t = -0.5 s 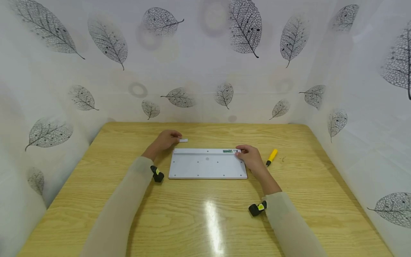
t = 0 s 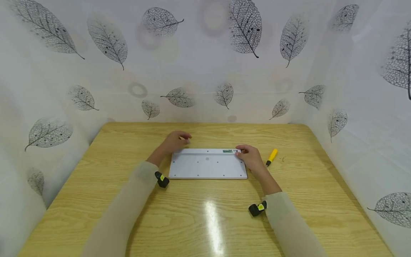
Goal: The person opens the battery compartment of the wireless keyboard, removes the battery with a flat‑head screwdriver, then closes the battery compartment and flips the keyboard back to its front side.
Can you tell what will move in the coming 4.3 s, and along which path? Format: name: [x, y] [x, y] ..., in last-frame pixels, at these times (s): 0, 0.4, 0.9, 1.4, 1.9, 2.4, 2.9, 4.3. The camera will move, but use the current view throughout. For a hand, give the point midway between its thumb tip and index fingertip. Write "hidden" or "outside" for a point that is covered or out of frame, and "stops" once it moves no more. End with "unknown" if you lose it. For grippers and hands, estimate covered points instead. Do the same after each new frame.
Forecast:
left hand: [190, 139] [205, 143] [220, 148] [223, 151] stops
right hand: [236, 151] [236, 151] [236, 150] [236, 150] [236, 151] [236, 151] [252, 142] [270, 155]

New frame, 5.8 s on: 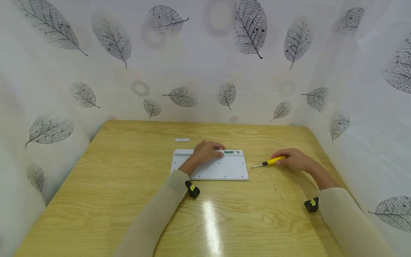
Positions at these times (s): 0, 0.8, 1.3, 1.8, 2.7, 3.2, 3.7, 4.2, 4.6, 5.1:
yellow-handled screwdriver: [269, 162] [269, 153] [268, 150] [263, 145] [250, 140] [246, 141] [245, 140] [244, 140] stops
right hand: [274, 161] [273, 145] [272, 138] [266, 133] [256, 131] [251, 130] [250, 130] [247, 130] [241, 130] [245, 130]

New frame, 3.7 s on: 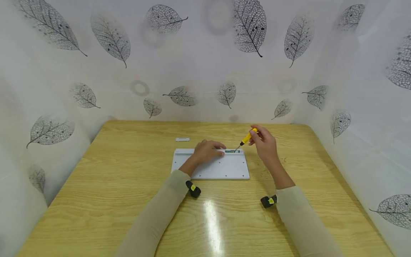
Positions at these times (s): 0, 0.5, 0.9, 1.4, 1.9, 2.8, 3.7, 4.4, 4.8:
yellow-handled screwdriver: [246, 139] [244, 139] [241, 139] [243, 140] [250, 143] [253, 148] stops
right hand: [251, 129] [248, 129] [242, 129] [245, 129] [257, 134] [263, 143] [264, 143] [266, 142] [265, 140]

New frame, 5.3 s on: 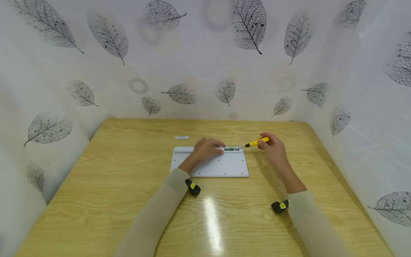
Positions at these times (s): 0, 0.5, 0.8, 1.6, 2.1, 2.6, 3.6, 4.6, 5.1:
yellow-handled screwdriver: [253, 143] [254, 150] [254, 153] [268, 155] [280, 158] [287, 159] stops
right hand: [260, 138] [260, 149] [259, 155] [270, 157] [282, 160] [289, 162] [288, 161] [251, 145] [239, 146]

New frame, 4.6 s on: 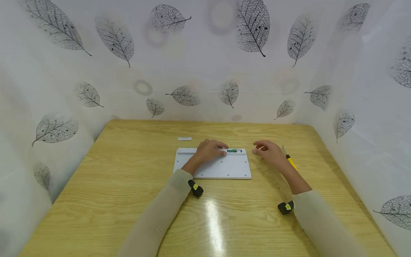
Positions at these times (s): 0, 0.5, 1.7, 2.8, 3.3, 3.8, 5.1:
green battery: [232, 151] [232, 151] [232, 151] [231, 149] [231, 143] [231, 142] [223, 142]
left hand: [228, 150] [227, 150] [228, 150] [234, 152] [233, 144] [232, 143] [222, 144]
right hand: [254, 147] [242, 148] stops

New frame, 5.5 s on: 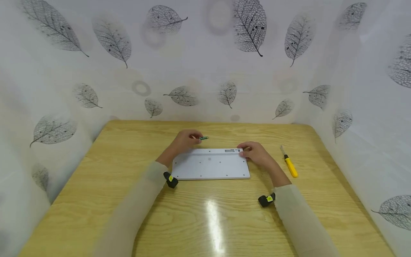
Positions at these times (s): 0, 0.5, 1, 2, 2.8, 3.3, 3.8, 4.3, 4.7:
small white battery cover: [183, 139] [183, 139] [183, 139] [183, 139] [184, 139] [184, 139] [186, 137] [196, 138] [210, 141]
green battery: [203, 138] [182, 141] [179, 144] [179, 145] [179, 145] [179, 145] [179, 145] [179, 145] hidden
left hand: [202, 140] [181, 143] [177, 145] [178, 140] [182, 139] [182, 138] [184, 136] [195, 137] [208, 141]

